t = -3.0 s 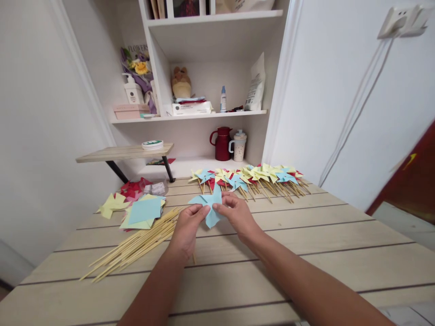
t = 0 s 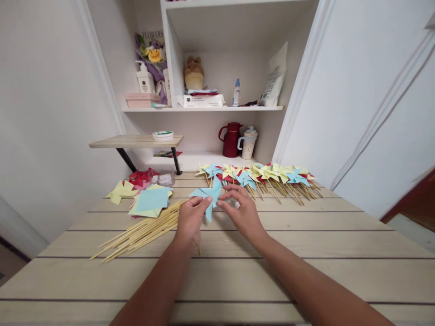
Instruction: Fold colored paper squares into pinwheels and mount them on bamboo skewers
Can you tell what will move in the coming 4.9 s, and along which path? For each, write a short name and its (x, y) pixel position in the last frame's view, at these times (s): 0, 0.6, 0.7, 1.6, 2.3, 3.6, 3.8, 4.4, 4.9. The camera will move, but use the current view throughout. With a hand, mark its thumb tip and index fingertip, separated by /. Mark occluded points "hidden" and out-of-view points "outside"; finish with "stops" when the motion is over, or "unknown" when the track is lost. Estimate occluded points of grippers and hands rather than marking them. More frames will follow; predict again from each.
light blue paper pinwheel: (211, 196) (217, 196) (217, 196) (225, 203) (220, 204) (206, 197) stops
bamboo skewer: (198, 245) (200, 246) (200, 246) (200, 250) (199, 249) (198, 229) stops
left hand: (215, 198)/(211, 203) (219, 200)/(217, 205) (219, 200)/(218, 204) (220, 207)/(219, 195) (216, 202)/(217, 202) (206, 196)/(201, 195) stops
right hand: (220, 200)/(221, 200) (219, 202)/(222, 204) (220, 201)/(225, 207) (228, 203)/(228, 204) (228, 196)/(228, 193) (243, 209)/(241, 207) (239, 209)/(238, 206) (247, 221)/(246, 221) (244, 225)/(247, 222)

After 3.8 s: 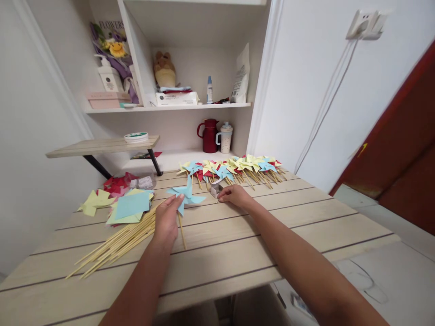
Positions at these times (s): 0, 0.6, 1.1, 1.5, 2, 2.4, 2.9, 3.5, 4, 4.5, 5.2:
left hand: (187, 195)/(183, 195) (186, 195)/(182, 196) (188, 196)/(183, 196) (188, 196)/(184, 196) (189, 196)/(184, 196) (190, 197)/(186, 198) (191, 198)/(187, 198) (193, 198)/(189, 200) stops
right hand: (220, 201)/(219, 199) (227, 211)/(226, 211) (224, 215)/(226, 212) (221, 211)/(224, 212) (220, 205)/(224, 211) (224, 213)/(224, 209) (223, 211)/(226, 213) (222, 212)/(226, 213) (221, 214)/(229, 207) (220, 214)/(228, 208) (223, 205)/(226, 207)

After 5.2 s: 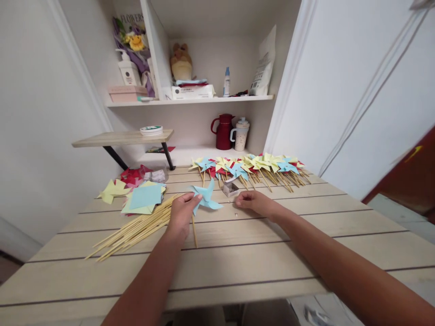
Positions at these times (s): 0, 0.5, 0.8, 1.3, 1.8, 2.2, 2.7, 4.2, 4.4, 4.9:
left hand: (205, 196)/(202, 196) (206, 195)/(205, 197) (206, 195)/(204, 197) (209, 196)/(207, 198) (213, 200)/(211, 198) (213, 199)/(209, 195) (214, 199)/(211, 197) (211, 196)/(206, 197) (207, 195)/(202, 195) (203, 194)/(198, 194)
right hand: (235, 204)/(239, 207) (223, 206)/(220, 189) (205, 202)/(203, 193) (208, 199)/(208, 200) (211, 199)/(209, 199) (212, 197)/(212, 198) (211, 198)/(211, 201) (238, 209)/(232, 214) (240, 213)/(236, 216) (245, 216)/(242, 215)

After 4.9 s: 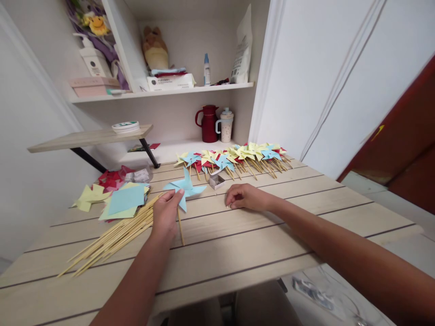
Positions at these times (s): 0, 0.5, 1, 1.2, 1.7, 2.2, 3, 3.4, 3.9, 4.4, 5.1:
light blue paper pinwheel: (186, 190) (188, 191) (191, 193) (191, 193) (193, 193) (193, 193) (193, 193) (194, 193) (203, 200) stops
bamboo skewer: (180, 225) (180, 227) (182, 228) (182, 229) (182, 228) (182, 229) (183, 229) (183, 229) (185, 235) stops
left hand: (187, 190)/(182, 191) (189, 191)/(183, 192) (193, 193)/(187, 194) (193, 193)/(187, 194) (193, 193)/(188, 195) (194, 194)/(189, 196) (195, 194)/(191, 197) (196, 194)/(193, 198) (203, 200)/(199, 205) stops
right hand: (231, 208)/(228, 207) (228, 200)/(225, 204) (230, 206)/(228, 209) (231, 207)/(230, 210) (230, 203)/(229, 206) (227, 205)/(223, 209) (238, 209)/(237, 211) (236, 207)/(234, 211) (230, 211)/(228, 214) stops

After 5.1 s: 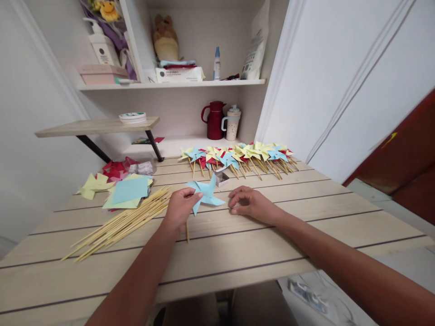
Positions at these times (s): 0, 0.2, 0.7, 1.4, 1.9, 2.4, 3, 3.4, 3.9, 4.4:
light blue paper pinwheel: (206, 193) (205, 193) (205, 193) (200, 187) (200, 182) (205, 182) stops
bamboo skewer: (188, 228) (187, 228) (187, 228) (186, 227) (186, 229) (186, 235) (187, 239) hidden hidden hidden
small metal pin: (230, 211) (230, 211) (232, 209) (222, 192) (210, 189) (210, 190) (209, 191) hidden hidden hidden
left hand: (207, 194)/(202, 198) (207, 194)/(201, 198) (206, 194)/(201, 199) (200, 189)/(196, 191) (197, 185)/(196, 189) (203, 188)/(202, 192) (204, 189)/(205, 191) (204, 189)/(205, 192) stops
right hand: (231, 211)/(231, 208) (230, 212)/(230, 209) (231, 209)/(232, 211) (221, 192)/(223, 194) (209, 188)/(211, 190) (210, 190)/(211, 193) (211, 189)/(212, 191) (211, 189)/(212, 192) (212, 188)/(213, 192) (210, 187)/(221, 161)

